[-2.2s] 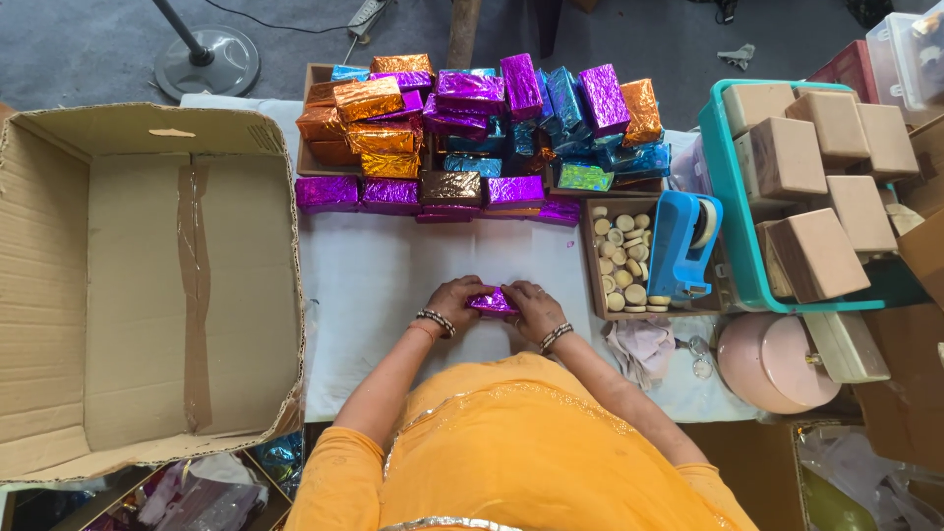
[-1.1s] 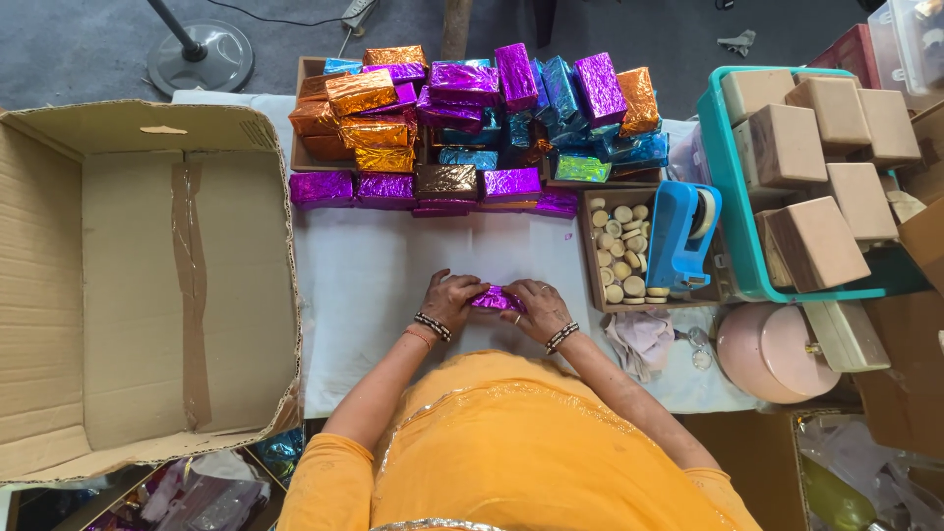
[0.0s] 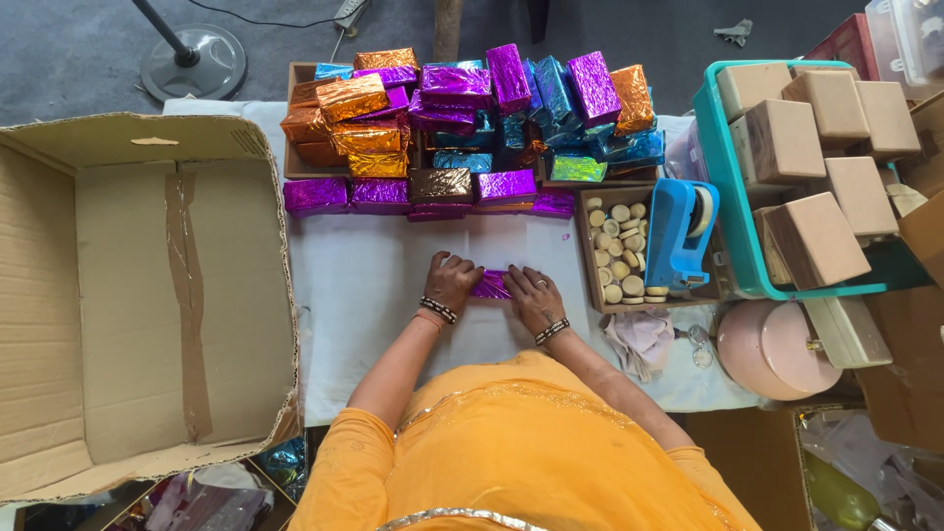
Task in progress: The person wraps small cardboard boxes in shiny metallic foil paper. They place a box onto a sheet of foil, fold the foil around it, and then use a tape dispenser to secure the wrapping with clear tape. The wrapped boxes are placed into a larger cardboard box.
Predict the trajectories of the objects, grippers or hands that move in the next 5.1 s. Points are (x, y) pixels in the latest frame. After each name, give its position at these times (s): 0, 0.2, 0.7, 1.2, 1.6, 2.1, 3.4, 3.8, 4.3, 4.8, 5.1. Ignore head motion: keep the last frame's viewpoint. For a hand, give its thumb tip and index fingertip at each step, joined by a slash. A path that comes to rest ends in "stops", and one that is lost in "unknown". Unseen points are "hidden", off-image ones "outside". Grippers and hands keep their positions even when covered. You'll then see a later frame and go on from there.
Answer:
left hand: (476, 275)/(481, 272) (472, 282)/(477, 273) (438, 295)/(437, 274) (487, 292)/(495, 277) (489, 293)/(493, 278) (485, 301)/(489, 278) (486, 299)/(489, 278) (488, 293)/(491, 279) (486, 290)/(492, 279) (483, 286)/(492, 271) (483, 289)/(490, 278)
right hand: (514, 294)/(505, 274) (507, 304)/(506, 274) (515, 302)/(505, 274) (513, 302)/(504, 274) (526, 311)/(524, 288) (696, 258)/(699, 259) (680, 287)/(682, 295) (612, 294)/(611, 291) (504, 273)/(514, 281) (496, 284)/(507, 298) (507, 301)/(516, 318)

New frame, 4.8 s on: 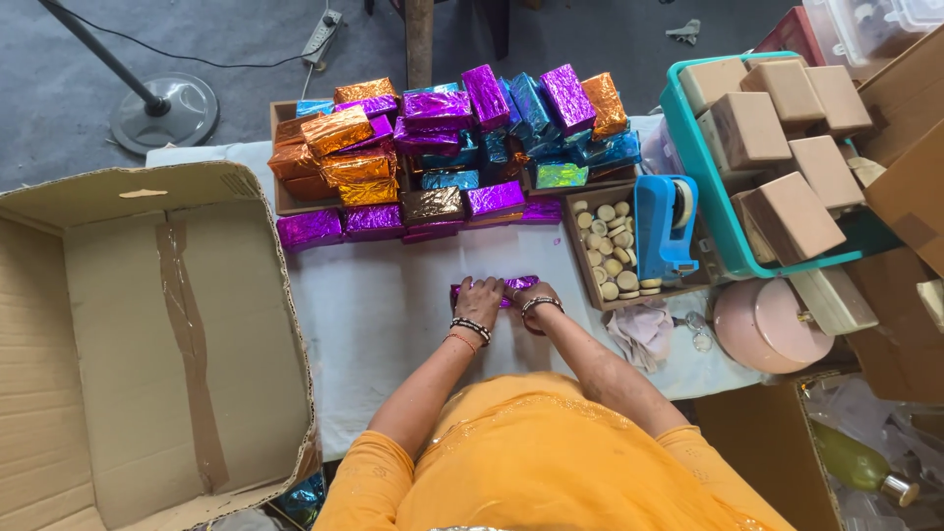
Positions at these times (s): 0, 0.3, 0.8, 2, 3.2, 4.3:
small box wrapped in purple foil: (497, 292) (503, 291) (506, 294) (508, 309) (514, 314) (514, 315)
left hand: (494, 294)/(501, 278) (494, 296)/(499, 285) (492, 297)/(500, 281) (497, 305)/(492, 284) (510, 308)/(506, 303) (507, 307)/(508, 301)
right hand: (506, 290)/(518, 303) (519, 306)/(529, 321) (541, 335)/(545, 343) (515, 309)/(508, 294) (528, 306)/(524, 299) (523, 310)/(518, 299)

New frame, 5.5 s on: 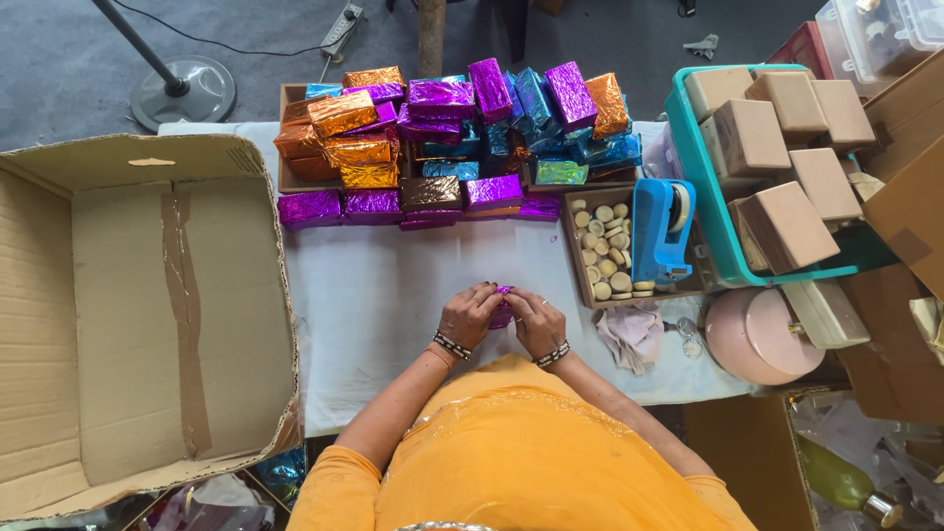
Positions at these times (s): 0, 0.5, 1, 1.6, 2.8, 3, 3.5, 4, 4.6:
right hand: (518, 310)/(507, 294) (523, 314)/(506, 298) (522, 315)/(508, 297) (687, 252)/(692, 253) (668, 279)/(669, 283) (669, 278)/(667, 283) (649, 290)/(648, 292) (506, 291)/(506, 296) (506, 293)/(506, 301)

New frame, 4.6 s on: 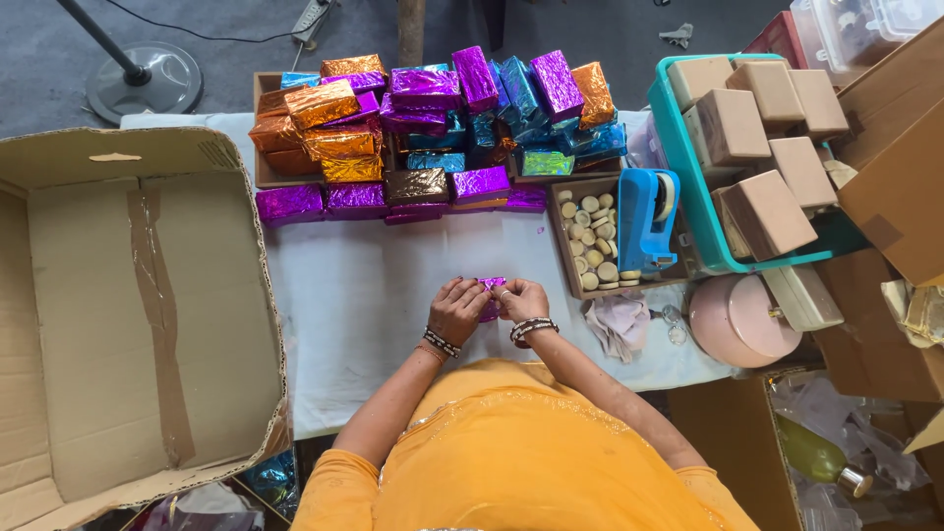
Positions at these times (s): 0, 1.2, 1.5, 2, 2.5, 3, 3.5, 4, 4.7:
small box wrapped in purple foil: (490, 298) (490, 296) (490, 295) (463, 272) (492, 299) (496, 306) (492, 302) stops
left hand: (483, 300)/(486, 292) (484, 298)/(486, 283) (482, 299)/(485, 283) (437, 280)/(415, 264) (477, 308)/(459, 275) (477, 295)/(477, 278) (483, 310)/(482, 278) (485, 302)/(485, 288) (481, 295)/(481, 287)
right hand: (497, 285)/(497, 293) (492, 295)/(507, 302) (494, 299)/(506, 302) (502, 312)/(497, 312) (492, 311)/(498, 283) (496, 319)/(497, 289) (490, 314)/(499, 282) (506, 301)/(504, 284) (509, 293)/(506, 288)

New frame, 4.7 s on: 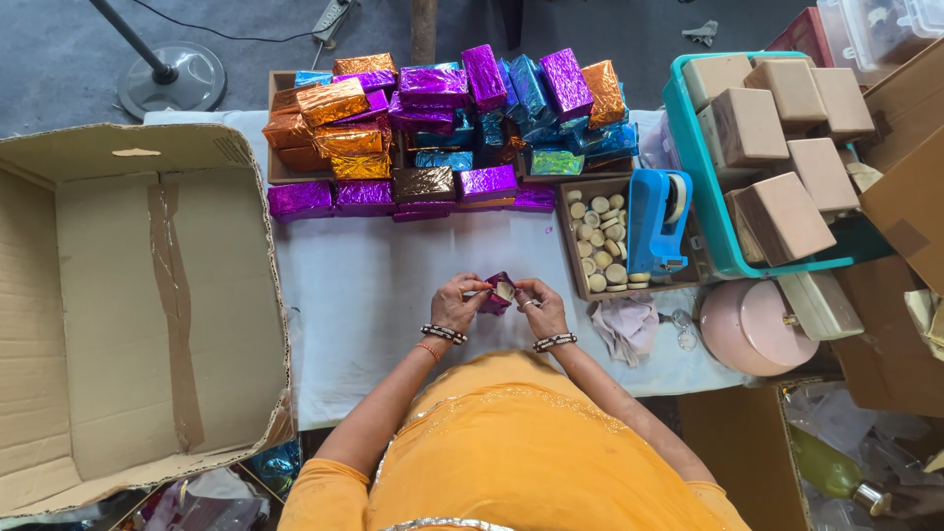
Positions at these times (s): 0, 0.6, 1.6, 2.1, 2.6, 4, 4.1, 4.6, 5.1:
right hand: (516, 291)/(513, 286) (510, 296)/(507, 285) (505, 298)/(507, 289) (504, 301)/(504, 290) (504, 301)/(503, 292) (686, 246)/(693, 247) (678, 243)/(682, 249) (681, 242)/(684, 252) (670, 267)/(672, 270)

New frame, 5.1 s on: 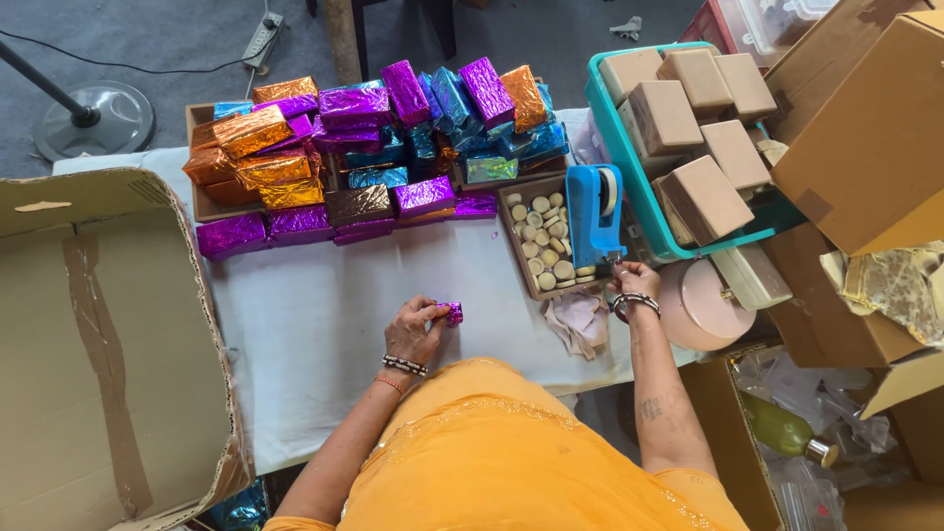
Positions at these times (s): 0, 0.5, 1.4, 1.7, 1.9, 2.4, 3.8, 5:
small box wrapped in purple foil: (448, 313) (449, 315) (448, 312) (447, 316) (449, 314) (447, 319) (453, 323) (425, 302)
left hand: (445, 318)/(446, 311) (444, 320)/(446, 313) (449, 318)/(447, 315) (449, 321)/(443, 306) (449, 321)/(447, 309) (448, 334)/(447, 310) (449, 336)/(446, 313) (396, 308)/(391, 298)
right hand: (616, 261)/(618, 263) (616, 264)/(616, 269) (460, 306)/(462, 310) (459, 309)/(463, 312) (457, 310)/(461, 313) (456, 313)/(467, 315) (683, 473)/(633, 465) (485, 309)/(483, 291)

